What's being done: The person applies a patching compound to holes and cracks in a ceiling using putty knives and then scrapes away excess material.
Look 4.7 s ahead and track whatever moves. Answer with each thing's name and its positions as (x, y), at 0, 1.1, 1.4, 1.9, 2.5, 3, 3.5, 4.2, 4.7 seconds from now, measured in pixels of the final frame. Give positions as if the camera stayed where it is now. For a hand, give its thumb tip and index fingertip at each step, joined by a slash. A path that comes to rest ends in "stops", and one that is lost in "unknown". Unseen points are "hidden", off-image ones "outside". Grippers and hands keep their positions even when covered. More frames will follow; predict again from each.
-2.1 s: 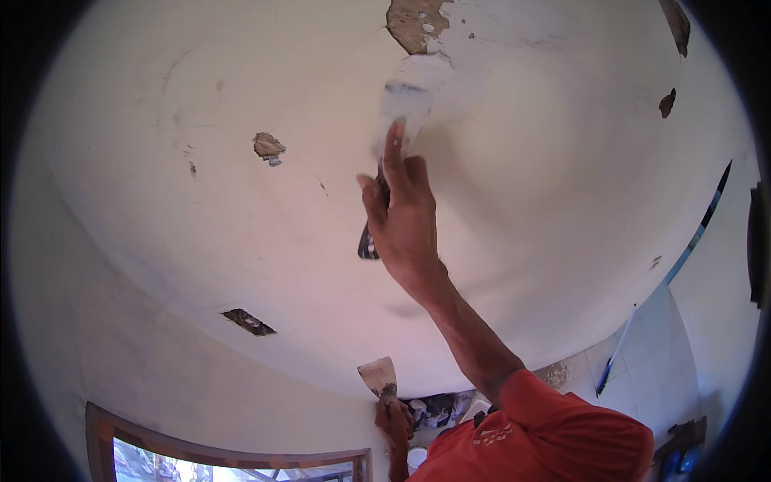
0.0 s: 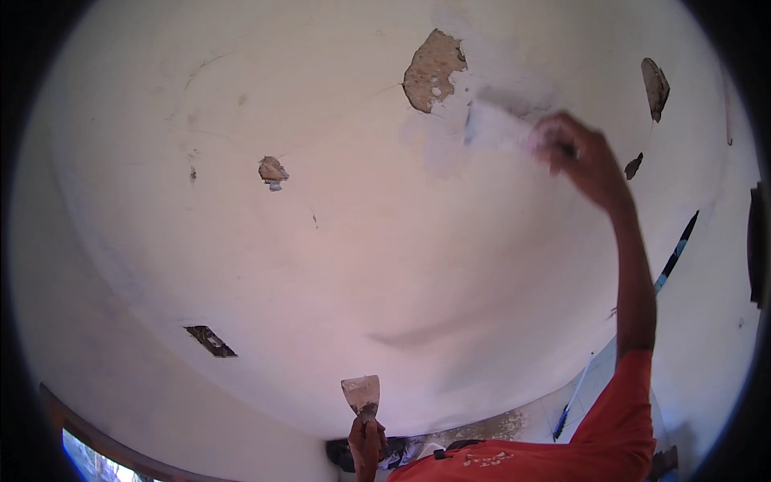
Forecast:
wide putty knife: (363, 405) (378, 399) (374, 381) (355, 382) (350, 381) (366, 382) (391, 382) (379, 391) (384, 392)
narrow putty knife with black handle: (524, 135) hidden hidden (434, 342) (530, 207) (471, 11) (456, 6) outside outside
left hand: (371, 422)/(378, 427) (380, 416)/(389, 420) (372, 407)/(382, 412) (370, 409)/(373, 409) (360, 404)/(358, 394) (369, 407)/(371, 409) (394, 403)/(396, 407) (384, 412)/(386, 414) (389, 414)/(390, 416)
right hand: (542, 150)/(541, 135) (530, 6)/(540, 9) unknown

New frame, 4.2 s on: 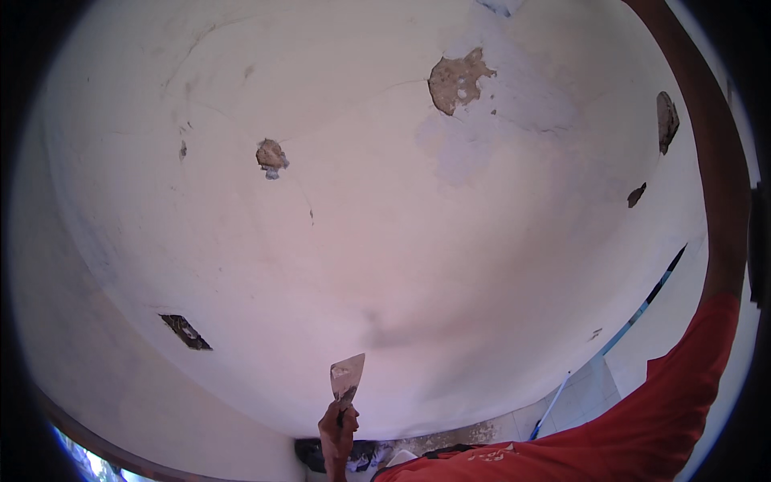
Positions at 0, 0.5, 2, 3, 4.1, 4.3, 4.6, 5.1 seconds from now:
wide putty knife: (345, 388) (350, 390) (340, 389) (342, 365) (308, 386) (358, 395) (369, 401) (369, 408)
narrow putty knife with black handle: (500, 5) (519, 7) (526, 35) (598, 133) (407, 348) (402, 339) (395, 349) (397, 359)
left hand: (349, 409)/(351, 412) (354, 411)/(356, 414) (343, 413)/(345, 414) (352, 391)/(361, 400) (309, 411)/(301, 392) (348, 425)/(360, 431) (362, 433)/(369, 429) (353, 434)/(364, 435)
right hand: outside outside (531, 28)/(541, 30) (620, 151)/(623, 128) (423, 345)/(409, 346) (418, 341)/(402, 333) (412, 346)/(393, 343) (408, 339)/(392, 344)

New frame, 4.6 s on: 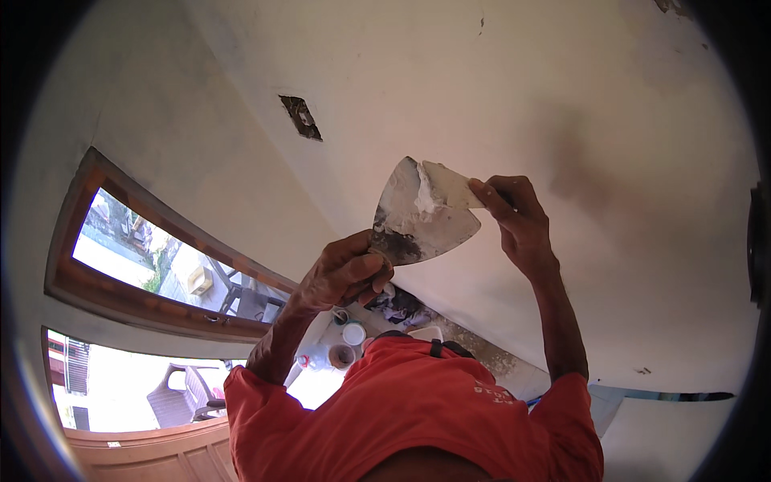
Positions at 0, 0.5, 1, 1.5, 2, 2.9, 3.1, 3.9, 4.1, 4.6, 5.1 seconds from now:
wide putty knife: (407, 229) (405, 240) (382, 203) (404, 210) (398, 216) (403, 209) (403, 216) (370, 228) (373, 228) (384, 231) (388, 235)
narrow putty knife with black handle: (471, 195) (466, 206) (450, 247) (453, 247) (471, 242) (628, 170) (645, 113) outside outside (534, 75) hidden
left hand: (375, 254)/(389, 260) (370, 253)/(381, 264) (375, 233)/(380, 236) (395, 234)/(398, 206) (376, 234)/(383, 206) (397, 235)/(403, 236) (396, 242)/(399, 247) (364, 255)/(369, 259) (367, 253)/(372, 258) (376, 257)/(379, 263) (379, 258)/(384, 263)
right hand: (491, 208)/(470, 182) (490, 192)/(471, 190) (467, 254)/(456, 247) (466, 248)/(452, 249) (485, 243)/(471, 235) (636, 199)/(630, 133) (675, 141)/(650, 79) outside outside (539, 74)/(514, 78) unknown

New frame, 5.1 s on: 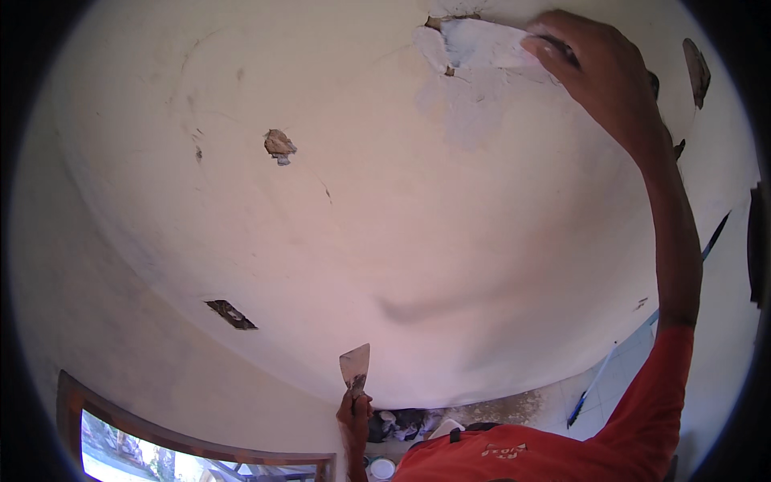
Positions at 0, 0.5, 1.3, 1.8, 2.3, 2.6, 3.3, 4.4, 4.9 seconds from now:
wide putty knife: (355, 376) (357, 379) (365, 377) (412, 362) (411, 390) (394, 373) (418, 360) (404, 373) (416, 371)
narrow putty knife with black handle: (530, 51) (512, 37) (597, 35) (536, 302) (466, 340) (506, 333) (472, 353) (461, 363) (461, 361)
left hand: (360, 397)/(367, 399) (363, 400)/(370, 403) (369, 398)/(377, 401) (389, 381)/(408, 386) (388, 406)/(394, 419) (377, 398)/(391, 399) (403, 389)/(406, 366) (396, 394)/(406, 402) (411, 400)/(408, 388)
right hand: (536, 44)/(541, 33) (517, 31)/(529, 31) (612, 32)/(618, 28) (543, 316)/(537, 301) (471, 353)/(468, 337) (513, 334)/(508, 338) (480, 356)/(478, 357) (470, 360)/(468, 369) (470, 363)/(467, 370)

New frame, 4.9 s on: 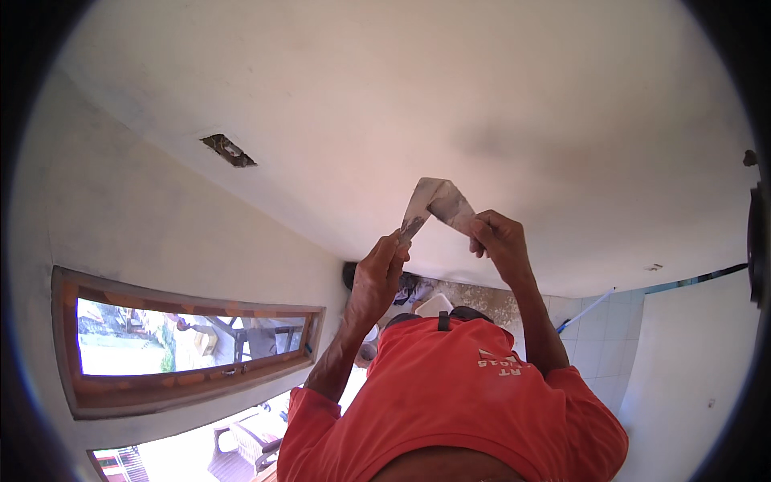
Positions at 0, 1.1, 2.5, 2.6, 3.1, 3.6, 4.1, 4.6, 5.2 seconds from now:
wide putty knife: (414, 218) (406, 246) (443, 247) (442, 247) (437, 247) (431, 250) (426, 252) stops
left hand: (403, 251)/(402, 237) (393, 267)/(395, 266) (430, 266)/(429, 266) (429, 266)/(428, 266) (425, 266)/(423, 269) (417, 267)/(416, 272) (417, 271)/(416, 266) (414, 270)/(413, 273) (412, 272)/(410, 272)

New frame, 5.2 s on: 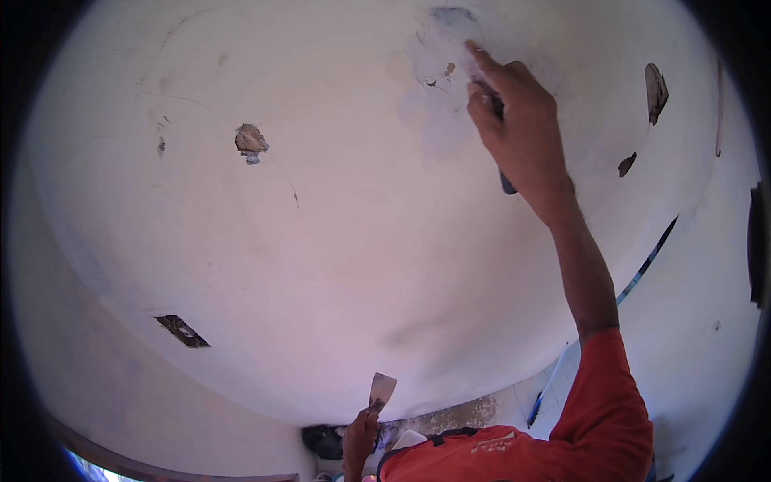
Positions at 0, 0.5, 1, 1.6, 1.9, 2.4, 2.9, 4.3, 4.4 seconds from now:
wide putty knife: (378, 399) (375, 400) (376, 399) (376, 373) (394, 363) (369, 364) (363, 350) (371, 397) (372, 399)
narrow putty knife with black handle: (477, 82) (465, 164) (456, 123) (469, 278) (438, 315) (480, 321) (444, 348) (495, 120) (497, 119)
left hand: (374, 417)/(372, 417) (371, 418)/(370, 420) (372, 418)/(370, 420) (368, 395)/(374, 392) (361, 380)/(378, 392) (359, 394)/(360, 391) (359, 383)/(353, 363) (368, 417)/(362, 412) (369, 419)/(363, 415)
right hand: (479, 92)/(471, 47) (465, 189)/(461, 135) (463, 145)/(456, 95) (484, 284)/(462, 257) (453, 316)/(430, 306) (484, 330)/(467, 316) (458, 350)/(441, 336) (500, 151)/(493, 105) (509, 145)/(492, 107)

